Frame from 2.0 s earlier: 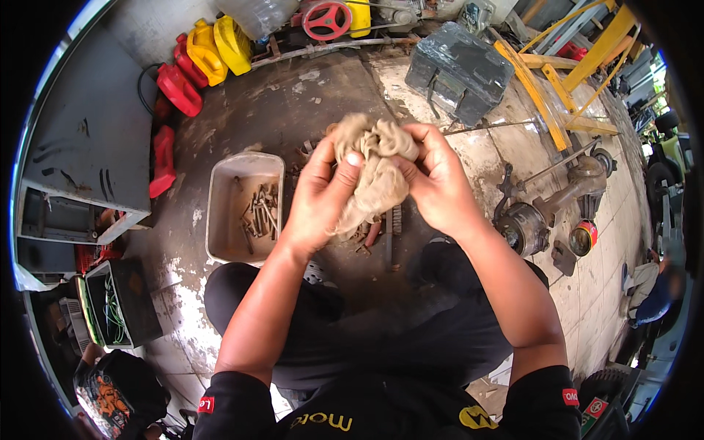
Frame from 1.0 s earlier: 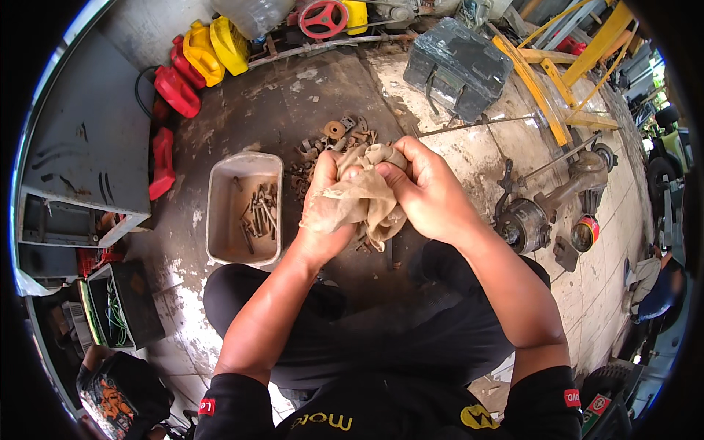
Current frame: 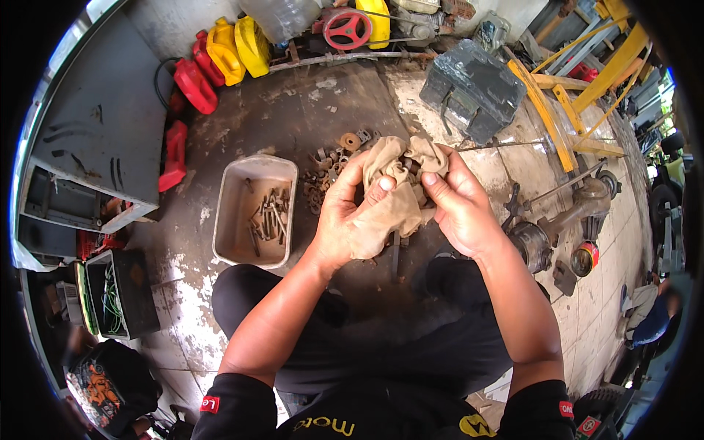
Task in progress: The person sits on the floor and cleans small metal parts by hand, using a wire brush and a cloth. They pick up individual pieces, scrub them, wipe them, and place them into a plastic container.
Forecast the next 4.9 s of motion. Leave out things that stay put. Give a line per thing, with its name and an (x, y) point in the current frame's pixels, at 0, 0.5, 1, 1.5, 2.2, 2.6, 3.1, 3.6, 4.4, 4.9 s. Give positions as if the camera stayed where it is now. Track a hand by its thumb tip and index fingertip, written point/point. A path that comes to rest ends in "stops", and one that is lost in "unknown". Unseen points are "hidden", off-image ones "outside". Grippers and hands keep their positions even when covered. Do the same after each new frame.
beige cloth rag: (394, 192) (401, 212) (388, 223) (390, 203) (400, 209) (389, 200) (393, 200) (407, 203) (413, 217) (414, 219)
small dark bolt: hidden hidden hidden hidden hidden (399, 180) (436, 179) (417, 174) hidden hidden
left hand: (389, 178)/(388, 148) (411, 202)/(407, 181) (417, 219)/(416, 187) (400, 200)/(408, 183) (410, 204)/(400, 166) (398, 198)/(386, 161) (382, 171)/(381, 158) (403, 182)/(406, 163) (412, 196)/(405, 179) (410, 192)/(406, 170)
right hand: (427, 170)/(418, 148) (414, 184)/(413, 184) (411, 198)/(412, 185) (448, 150)/(429, 149) (425, 163)/(413, 163) (415, 187)/(415, 174) (451, 153)/(432, 158) (428, 179)/(417, 176) (423, 187)/(427, 194) (415, 191)/(418, 209)

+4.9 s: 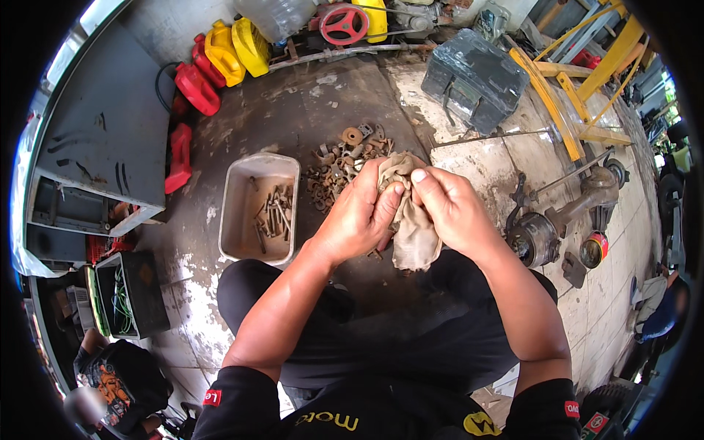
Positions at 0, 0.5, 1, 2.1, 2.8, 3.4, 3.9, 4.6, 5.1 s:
beige cloth rag: (409, 211) (402, 210) (404, 208) (395, 208) (397, 211) (389, 184) (396, 201) (257, 134) (286, 138)
left hand: (404, 184)/(400, 162) (407, 184)/(402, 154) (403, 188)/(399, 168) (385, 190)/(380, 167) (387, 186)/(386, 161) (366, 160)/(369, 143) (398, 177)/(409, 173) (194, 112)/(217, 98) (236, 101)/(253, 111)
right hand: (410, 183)/(415, 201) (411, 177)/(412, 188) (418, 179)/(416, 199) (404, 191)/(412, 185) (409, 187)/(413, 204) (435, 163)/(424, 189) (414, 196)/(421, 186) (401, 228)/(406, 225) (363, 189)/(364, 178)

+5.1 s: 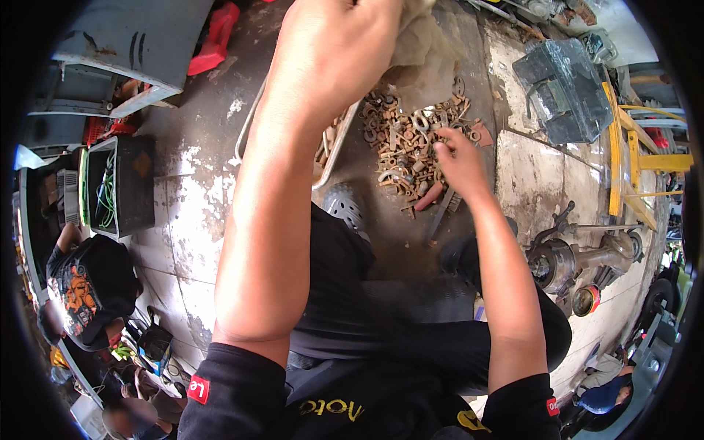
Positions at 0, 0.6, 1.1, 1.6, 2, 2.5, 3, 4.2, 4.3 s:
beige cloth rag: (418, 49) (389, 82) (368, 86) (374, 92) (411, 155) (422, 153) stops
rusty hex-head bolt: hidden hidden hidden (418, 141) (461, 108) (496, 83) (496, 110) (537, 178) (537, 178)
folded reddish sandpaper: (429, 197) (429, 197) (429, 197) (429, 197) (429, 197) (429, 197) (419, 208) (586, 206) (585, 206)
left hand: outside (406, 31)/(381, 33) (375, 48)/(352, 45) (383, 59)/(366, 60) (449, 98)/(432, 81) (492, 94)/(473, 77) (493, 114)/(492, 101) (538, 190)/(525, 172) (538, 191)/(524, 173)
right hand: (440, 144)/(442, 131) (417, 181)/(416, 179) (388, 151)/(385, 150) (412, 140)/(416, 133) (468, 117)/(476, 94) (462, 158)/(463, 151) (426, 192)/(433, 192) (557, 213)/(567, 182) (559, 210)/(568, 181)

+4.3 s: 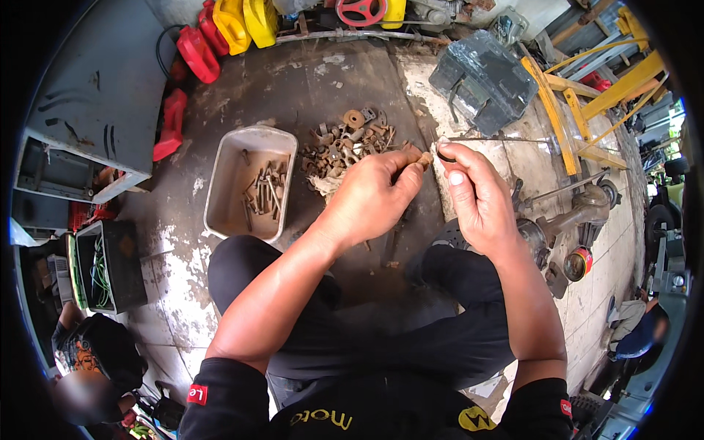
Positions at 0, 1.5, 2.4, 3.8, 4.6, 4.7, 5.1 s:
rusty hex-head bolt: (422, 161) (430, 168) (423, 160) (413, 158) (418, 155) (421, 165) (429, 174)
folded reddish sandpaper: (447, 157) (451, 137) (440, 146) (425, 157) (442, 146) (427, 152) (432, 142)
right hand: (448, 176)/(447, 149) (447, 147)/(442, 135) (436, 160)/(436, 140) (445, 157)/(434, 145) (456, 149)/(439, 141) (449, 150)/(436, 138) (445, 143)/(436, 132)

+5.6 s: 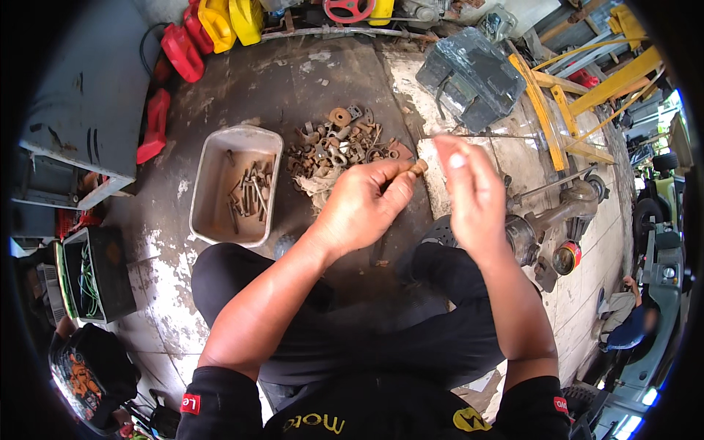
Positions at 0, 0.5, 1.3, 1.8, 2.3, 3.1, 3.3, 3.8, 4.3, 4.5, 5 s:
rusty hex-head bolt: (417, 168) (417, 162) (414, 166) (425, 177) (409, 160) (431, 185) (420, 172) (431, 182) (422, 170) (435, 198) (414, 170)
folded reddish sandpaper: (445, 152) (451, 170) (435, 176) (450, 144) (435, 166) (443, 143) (430, 165) (451, 143) (456, 161) (443, 150) (428, 169)
left hand: (413, 182)/(414, 172) (415, 172)/(416, 159) (408, 175)/(418, 160) (413, 184)/(421, 171) (404, 173)/(413, 162) (414, 181)/(421, 169) (412, 181)/(424, 166) (417, 187)/(430, 173) (414, 185)/(427, 167) (419, 196)/(433, 181) (409, 181)/(419, 166)
right hand: (450, 155)/(435, 141) (439, 175)/(442, 147) (439, 183)/(432, 159) (452, 148)/(439, 135) (447, 164)/(432, 151) (448, 147)/(435, 135) (444, 160)/(429, 147) (461, 144)/(441, 135) (455, 166)/(442, 147) (452, 154)/(440, 136) (448, 163)/(436, 143)

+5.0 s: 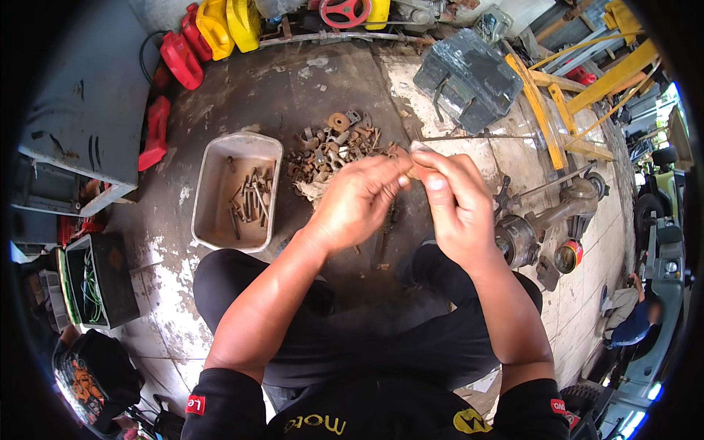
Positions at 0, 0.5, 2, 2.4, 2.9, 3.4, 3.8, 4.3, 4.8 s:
rusty hex-head bolt: (410, 173) (402, 165) (415, 177) (414, 170) (419, 177) (411, 170) (418, 181) (420, 184) (413, 172)
folded reddish sandpaper: (424, 172) (437, 191) (431, 160) (447, 156) (440, 153) (434, 176) (450, 161) (433, 165) (449, 202)
left hand: (405, 184)/(415, 168) (399, 176)/(402, 160) (404, 184)/(410, 166) (405, 183)/(410, 165) (407, 185)/(410, 165) (410, 186)/(403, 166) (418, 198)/(410, 180) (422, 201)/(415, 182) (415, 183)/(412, 169)
right hand: (442, 165)/(430, 146) (425, 197)/(427, 167) (437, 167)/(430, 147) (448, 163)/(440, 144) (446, 158)/(436, 144) (437, 180)/(432, 158) (447, 169)/(445, 151) (441, 166)/(434, 152) (437, 203)/(436, 172)

